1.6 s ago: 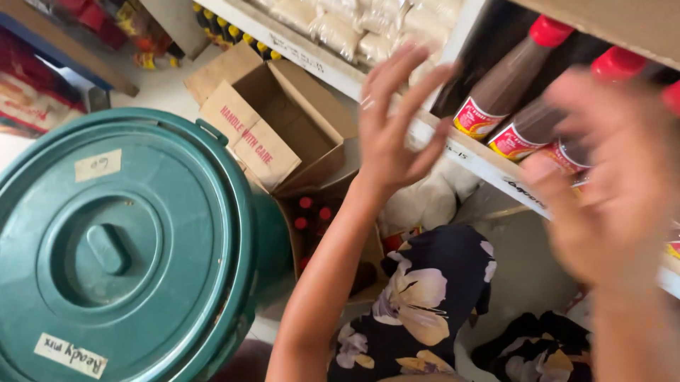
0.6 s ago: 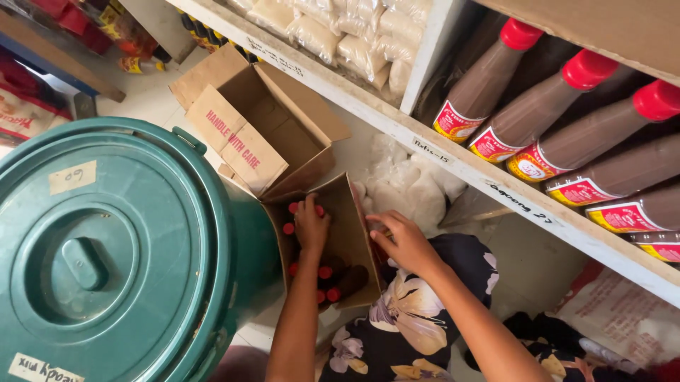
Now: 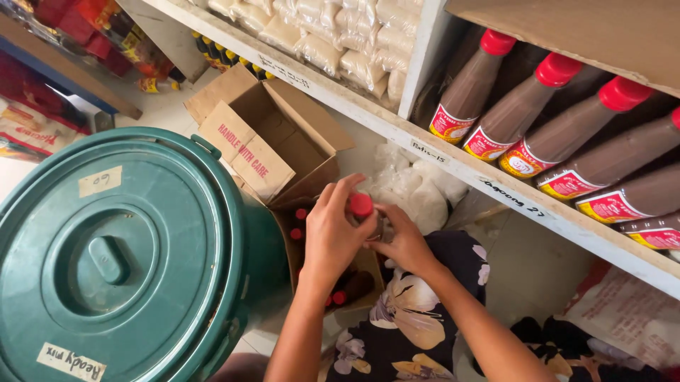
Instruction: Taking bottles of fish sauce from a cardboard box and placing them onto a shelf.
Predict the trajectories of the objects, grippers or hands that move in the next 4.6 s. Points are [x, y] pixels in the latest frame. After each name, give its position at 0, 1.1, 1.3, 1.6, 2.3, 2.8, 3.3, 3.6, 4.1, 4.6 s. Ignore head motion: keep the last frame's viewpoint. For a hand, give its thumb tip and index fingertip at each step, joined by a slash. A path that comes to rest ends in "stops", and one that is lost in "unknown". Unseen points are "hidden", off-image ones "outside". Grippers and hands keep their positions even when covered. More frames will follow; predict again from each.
red-capped fish sauce bottle: [364, 220] [386, 211] [385, 215] [394, 218] outside outside outside outside outside outside
left hand: [375, 216]/[360, 176] [363, 218]/[377, 201] [362, 220]/[376, 204] [369, 223]/[385, 204] [556, 137]/[566, 61] [516, 70]/[530, 21] [503, 76]/[531, 38] [496, 78]/[528, 41] [498, 75]/[527, 39] [569, 65]/[597, 6]
right hand: [366, 246]/[371, 209] [404, 218]/[385, 211] [408, 213]/[384, 208] [418, 224]/[399, 211] [632, 123]/[631, 60] outside outside outside outside outside

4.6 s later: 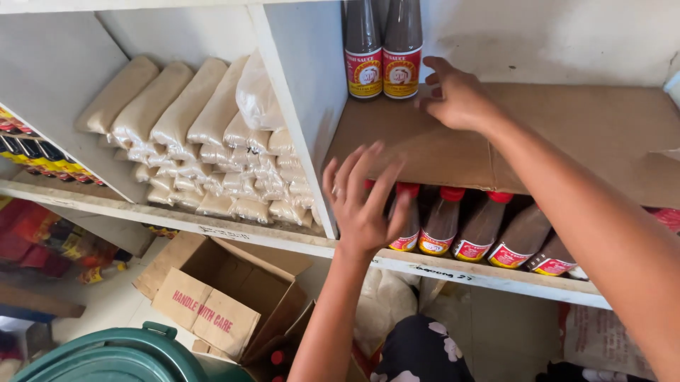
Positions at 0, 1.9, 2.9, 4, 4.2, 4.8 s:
red-capped fish sauce bottle: hidden hidden outside [340, 331] [336, 332] [335, 324]
left hand: [401, 184]/[396, 151] [391, 216]/[378, 203] outside/[315, 378] [336, 346]/[341, 330] [332, 345]/[338, 331] [319, 340]/[336, 322]

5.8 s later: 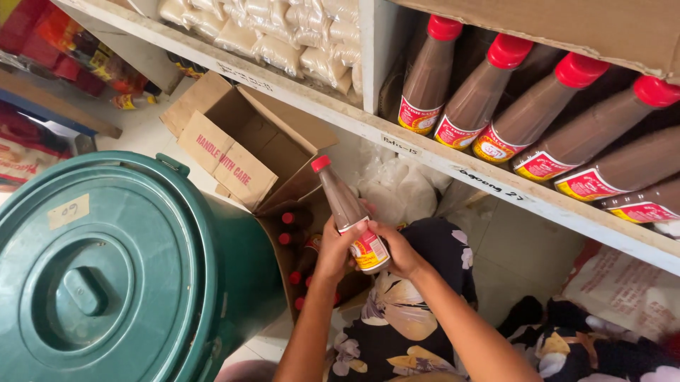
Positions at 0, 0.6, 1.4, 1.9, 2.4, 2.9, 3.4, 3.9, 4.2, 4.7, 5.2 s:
red-capped fish sauce bottle: [352, 219] [353, 212] [377, 224] [472, 197] [491, 211] [482, 225] [569, 163] outside outside outside outside
left hand: [359, 221]/[359, 205] [342, 213]/[349, 204] [355, 232]/[365, 211] [437, 219]/[437, 163] [509, 230]/[498, 152] [488, 215]/[470, 209] [460, 113]/[464, 122] [564, 75]/[584, 27] [551, 76]/[580, 39] [546, 77]/[574, 44] [573, 71]/[592, 32]
right hand: [373, 222]/[354, 233] [377, 214]/[353, 222] [383, 255]/[375, 221] [456, 261]/[456, 193] [461, 250]/[483, 180] [465, 254]/[486, 187] [548, 239]/[554, 162] outside outside outside outside

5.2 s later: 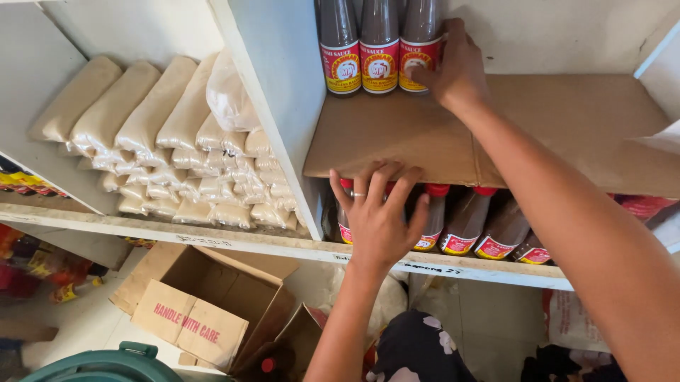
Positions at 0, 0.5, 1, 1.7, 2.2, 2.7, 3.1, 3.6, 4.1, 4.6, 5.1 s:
red-capped fish sauce bottle: [421, 38] [440, 64] hidden hidden hidden hidden hidden hidden hidden hidden hidden
left hand: [422, 191]/[420, 169] [458, 212]/[448, 187] outside/[274, 372] outside outside outside [304, 368]/outside outside outside outside outside
right hand: [409, 70]/[443, 30] [437, 94]/[450, 53] unknown

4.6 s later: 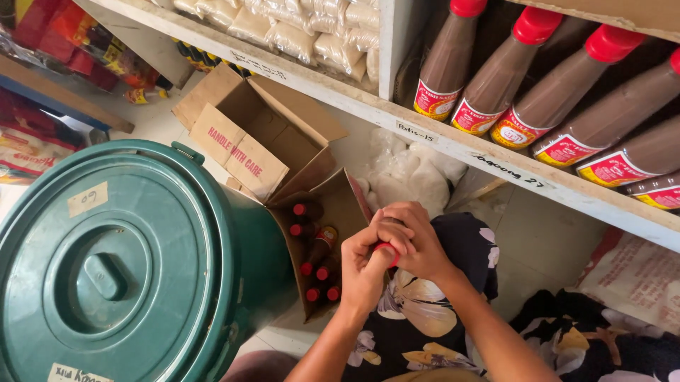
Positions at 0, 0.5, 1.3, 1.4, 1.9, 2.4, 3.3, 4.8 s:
red-capped fish sauce bottle: [391, 242] [393, 242] [394, 237] [394, 236] [395, 237] [390, 234] [387, 217] [546, 207]
left hand: [389, 250]/[399, 256] [387, 254]/[401, 256] [391, 256]/[401, 258] [393, 254]/[400, 258] [392, 258]/[400, 259] [352, 208]/[369, 209] [357, 204]/[386, 194] [482, 229]/[483, 171]
right hand: [383, 249]/[386, 213] [383, 245]/[388, 213] [384, 245]/[390, 211] [383, 246]/[390, 210] [382, 243]/[392, 211] [375, 255]/[383, 214] [416, 220]/[391, 204] [498, 262]/[524, 188]

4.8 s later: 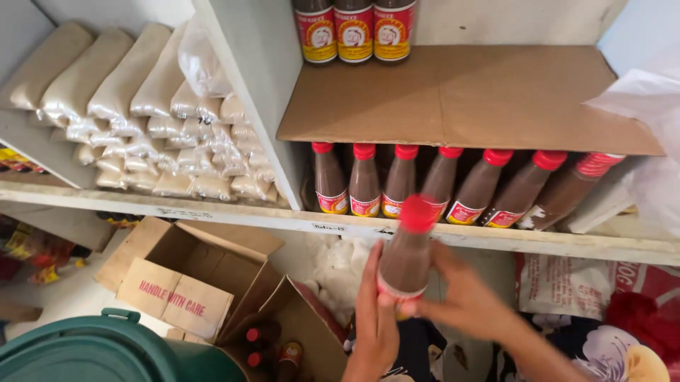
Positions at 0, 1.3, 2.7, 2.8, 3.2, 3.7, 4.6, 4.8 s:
red-capped fish sauce bottle: [407, 258] [443, 21] [437, 12] [437, 11] [437, 9] outside hidden hidden
left hand: [379, 286]/[373, 242] [425, 93]/[413, 62] [455, 101]/[440, 59] [455, 102]/[441, 60] [456, 101]/[439, 65] [450, 94]/[438, 59] [291, 380]/[279, 364] outside/[289, 373]
right hand: [405, 308]/[406, 246] [433, 54]/[451, 16] [439, 42]/outside [437, 43]/outside [433, 49]/[453, 1] [455, 72]/[462, 34] [343, 337]/[334, 327] [337, 341]/[327, 330]

